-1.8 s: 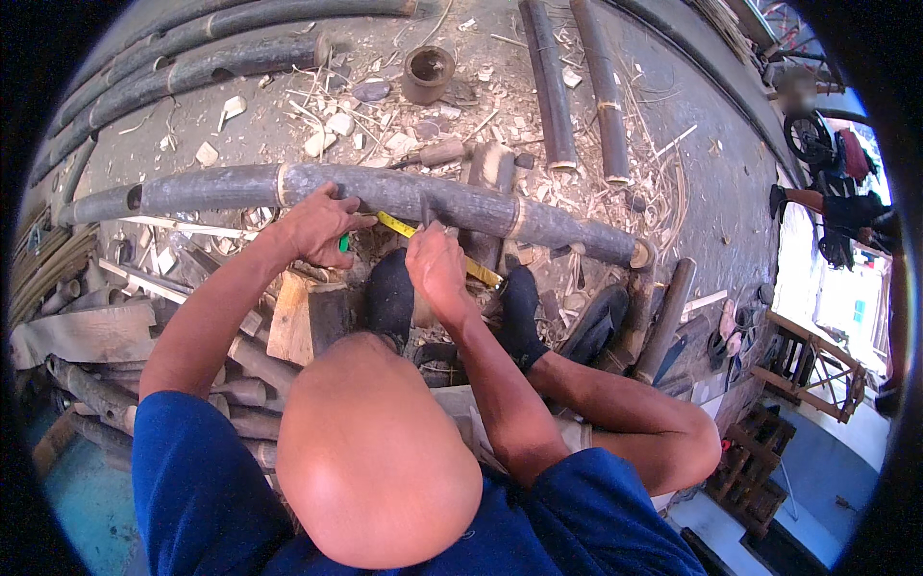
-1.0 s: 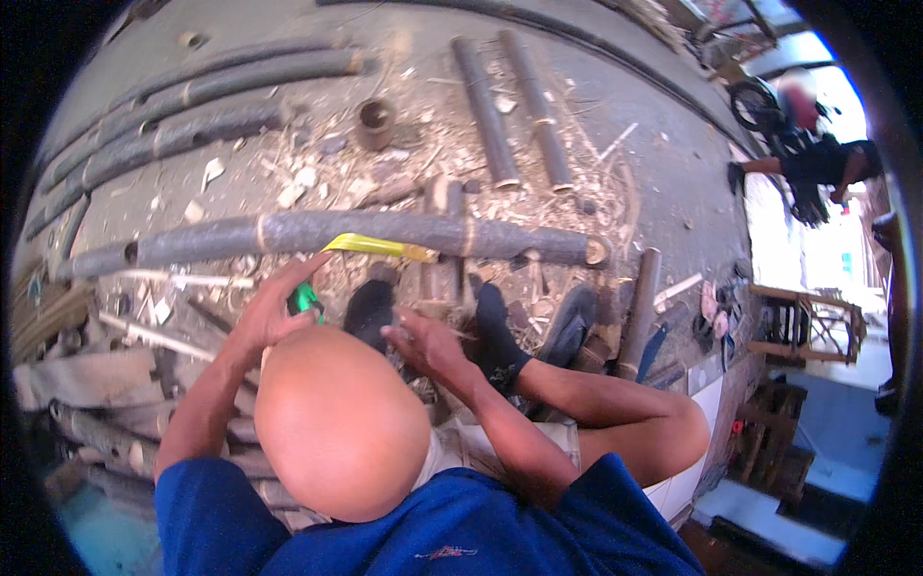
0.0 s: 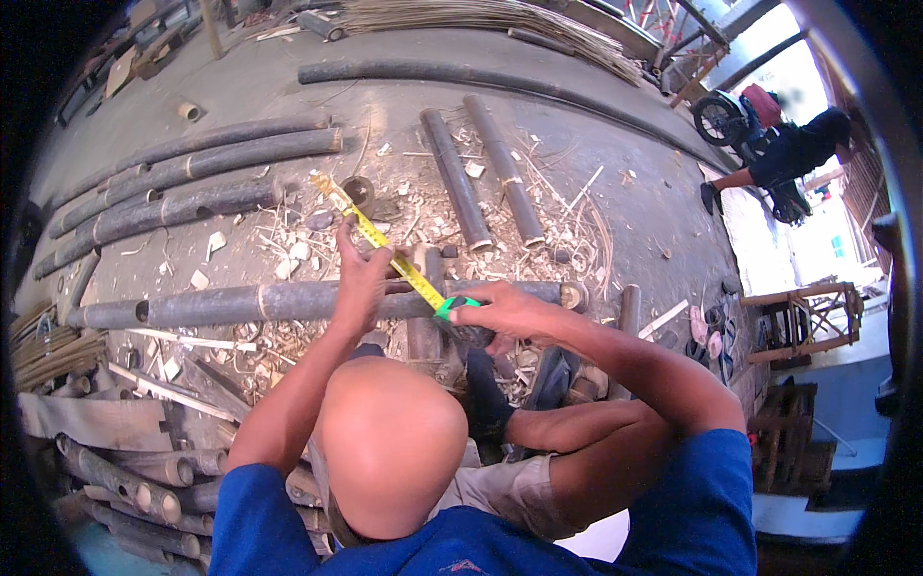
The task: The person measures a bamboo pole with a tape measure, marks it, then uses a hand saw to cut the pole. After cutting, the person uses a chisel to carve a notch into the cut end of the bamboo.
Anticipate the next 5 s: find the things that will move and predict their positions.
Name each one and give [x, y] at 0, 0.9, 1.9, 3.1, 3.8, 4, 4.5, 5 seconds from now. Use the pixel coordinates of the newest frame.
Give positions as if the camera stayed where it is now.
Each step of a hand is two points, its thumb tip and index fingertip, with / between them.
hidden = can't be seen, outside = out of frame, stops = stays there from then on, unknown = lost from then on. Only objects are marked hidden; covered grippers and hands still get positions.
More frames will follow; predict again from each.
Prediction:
green and black tape measure: [461, 312] [488, 352] [640, 186] [640, 186] [640, 186] [640, 186] hidden hidden
long dark bamboo pole with holes: [320, 300] [320, 300] [363, 297] [382, 272] [369, 278] [369, 278] [375, 275] [379, 279]
hand saw with orange and black handle: [640, 381] [640, 381] [640, 381] [640, 381] [636, 406] [627, 415] [625, 416] [620, 426]
short brown bamboo tube: [627, 324] [627, 324] [627, 324] [627, 324] [627, 324] [622, 363] [614, 393] [614, 398]
left hand: [391, 251]/[356, 218] [482, 304]/[480, 321] [390, 336]/[403, 286] [367, 311]/[379, 261] [300, 290]/[308, 250] [302, 275]/[313, 240] [429, 296]/[437, 252] [456, 305]/[459, 262]
right hand: [453, 319]/[452, 308] [495, 331]/[470, 330] [657, 246]/[651, 248] [543, 379]/[556, 371] [590, 409]/[601, 404] [581, 406]/[585, 406] [590, 455]/[601, 442] [573, 480]/[590, 456]

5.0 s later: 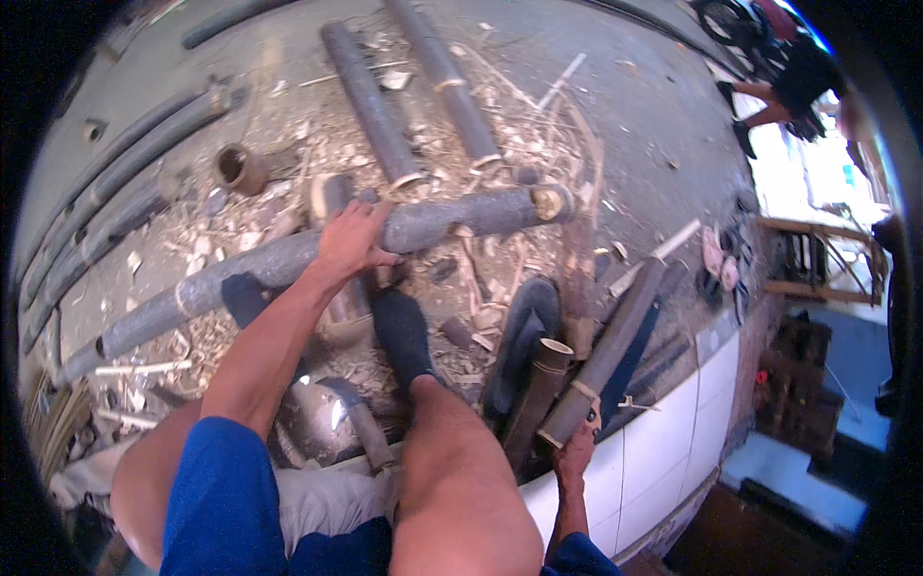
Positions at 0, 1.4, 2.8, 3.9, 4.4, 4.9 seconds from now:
hand saw with orange and black handle: [613, 386] [446, 271] [455, 289] [446, 295] [434, 268] [426, 251]
left hand: [389, 263]/[385, 206] [415, 226]/[385, 215] [409, 215]/[388, 214] [409, 227]/[379, 221] [410, 227]/[381, 221] [404, 260]/[385, 216]
right hand: [560, 440]/[579, 415] [450, 350]/[471, 308] [457, 346]/[474, 308] [451, 366]/[472, 322] [439, 349]/[459, 306] [436, 337]/[458, 296]

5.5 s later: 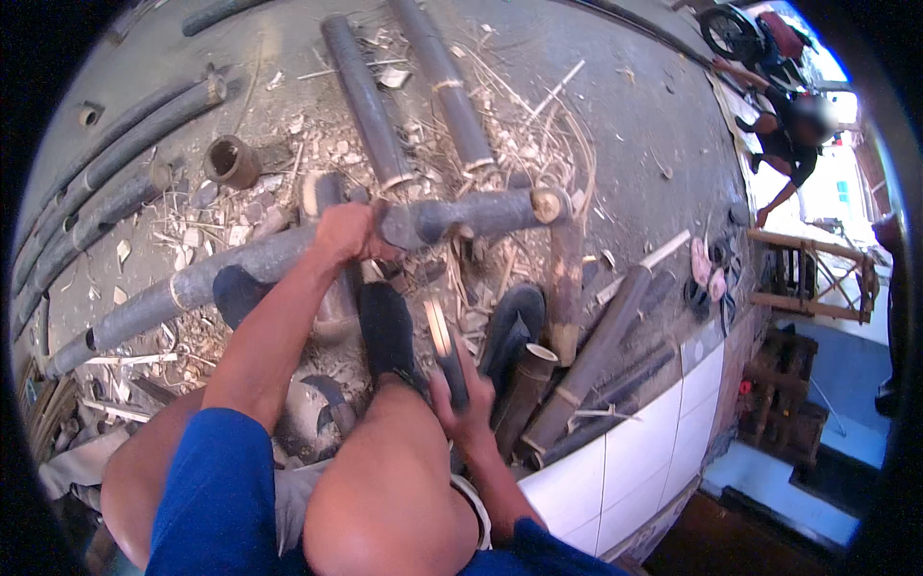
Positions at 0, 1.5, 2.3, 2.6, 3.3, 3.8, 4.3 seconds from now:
long dark bamboo pole with holes: [286, 252] [274, 258] [368, 234] stops
hand saw with orange and black handle: [431, 295] [508, 262] [484, 290] [487, 289] [443, 307] [427, 284] [422, 275]
left hand: [391, 260]/[380, 211] [272, 291]/[264, 233] [379, 262]/[377, 204] [391, 252]/[374, 205] [403, 229]/[375, 211] stops
right hand: [432, 361]/[454, 320] [537, 369]/[544, 334] [507, 382]/[514, 350] [508, 382]/[518, 348] [462, 397]/[481, 359] [437, 375]/[459, 335] [429, 362]/[452, 320]

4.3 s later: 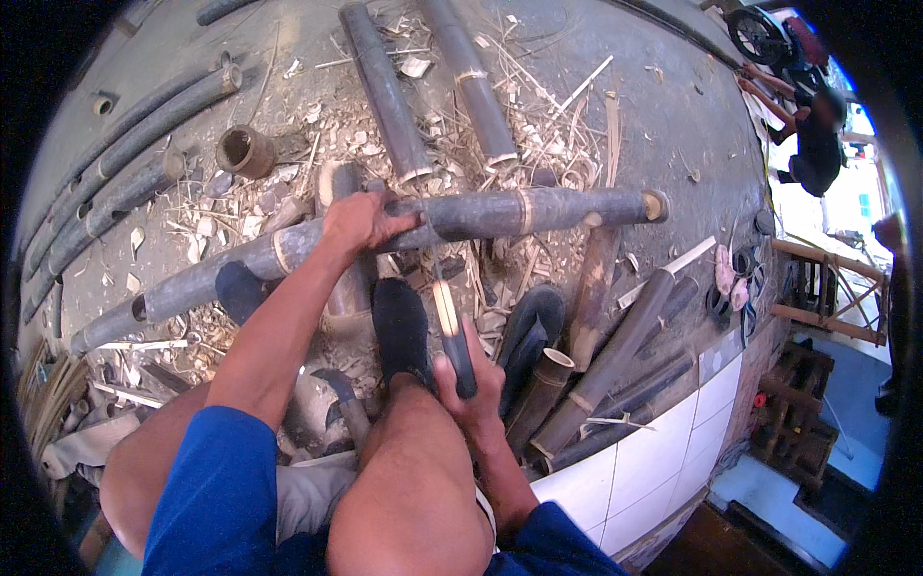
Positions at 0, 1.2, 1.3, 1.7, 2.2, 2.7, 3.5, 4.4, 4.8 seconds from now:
hand saw with orange and black handle: [438, 274] [434, 244] [433, 253] [440, 254] [446, 257] [437, 308] [440, 326] [430, 259] [431, 266]
left hand: [418, 225]/[389, 203] [416, 228]/[384, 209] [416, 227]/[381, 208] [415, 223]/[388, 205] [409, 221]/[388, 205] [407, 221]/[384, 205] [410, 224]/[392, 206] [401, 257]/[389, 207] [404, 257]/[387, 207]
right hand: [442, 364]/[467, 321] [440, 349]/[466, 306] [438, 344]/[464, 301] [448, 351]/[468, 317] [450, 336]/[472, 301] [441, 378]/[466, 337] [436, 393]/[467, 348] [433, 348]/[455, 311] [434, 353]/[458, 318]

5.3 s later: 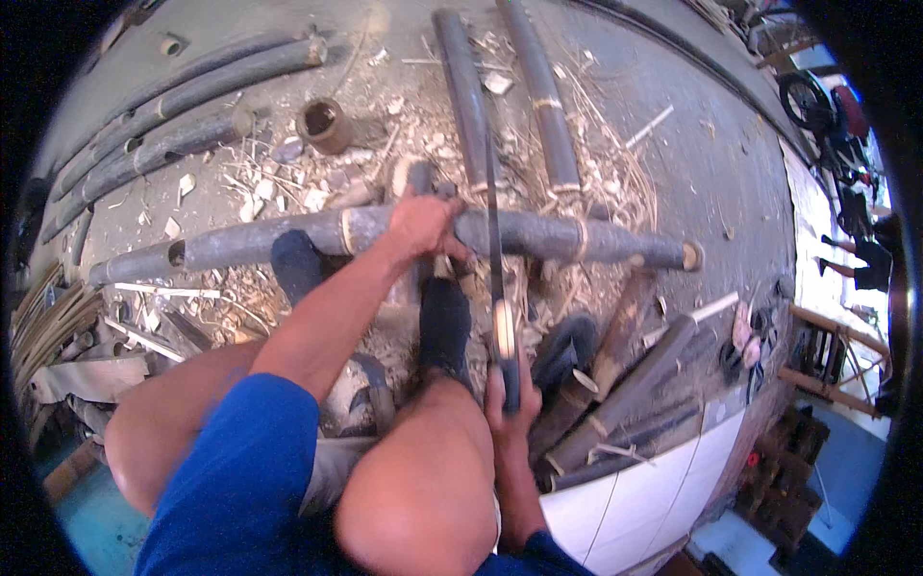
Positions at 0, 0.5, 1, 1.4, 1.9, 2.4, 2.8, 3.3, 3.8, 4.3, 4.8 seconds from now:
long dark bamboo pole with holes: [440, 228] [428, 229] [406, 230] [457, 225] [503, 223] stops
hand saw with orange and black handle: [499, 285] [531, 248] [570, 263] [577, 281] [576, 282] [579, 289] [572, 289] [570, 290] [547, 290] [526, 294] [507, 312]
left hand: [465, 260]/[459, 207] [468, 263]/[462, 206] [320, 269]/[324, 208] [380, 262]/[384, 208] [441, 254]/[442, 203] [438, 254]/[441, 203] [448, 254]/[454, 195] [435, 256]/[435, 196] [468, 257]/[470, 198] [476, 246]/[473, 200] [477, 229]/[459, 203]
right hand: [492, 369]/[520, 335] [536, 338]/[557, 308] [576, 360]/[585, 334] [580, 377]/[587, 351] [579, 372]/[590, 347] [582, 374]/[591, 349] [576, 373]/[586, 348] [573, 377]/[582, 351] [555, 379]/[572, 350] [533, 389]/[551, 357] [505, 404]/[531, 369]

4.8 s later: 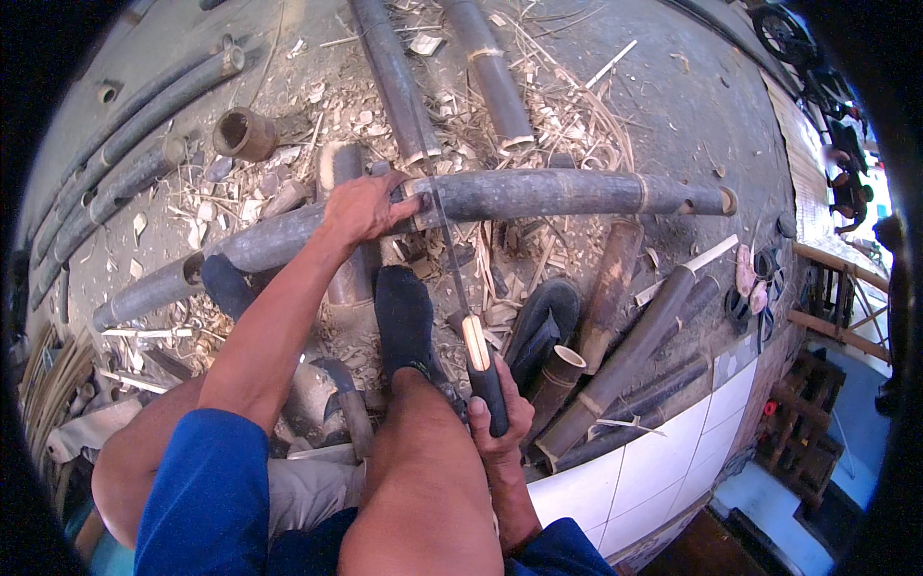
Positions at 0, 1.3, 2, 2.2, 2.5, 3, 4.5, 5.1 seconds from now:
long dark bamboo pole with holes: [447, 199] [448, 196] [427, 203] [444, 196] stops
hand saw with orange and black handle: [461, 295] [442, 231] [463, 319] [451, 247] [457, 315] [453, 272] [449, 299] [452, 324]
left hand: [420, 206]/[401, 181] [423, 207]/[398, 184] [431, 209]/[403, 198] [427, 205]/[400, 189] [426, 205]/[402, 185] [417, 199]/[396, 188] [414, 218]/[390, 188] [414, 241]/[400, 187]
right hand: [471, 399]/[498, 356] [443, 323]/[469, 283] [469, 402]/[495, 359] [453, 344]/[478, 306] [460, 400]/[488, 354] [457, 358]/[479, 320] [451, 385]/[478, 342] [451, 403]/[478, 360]

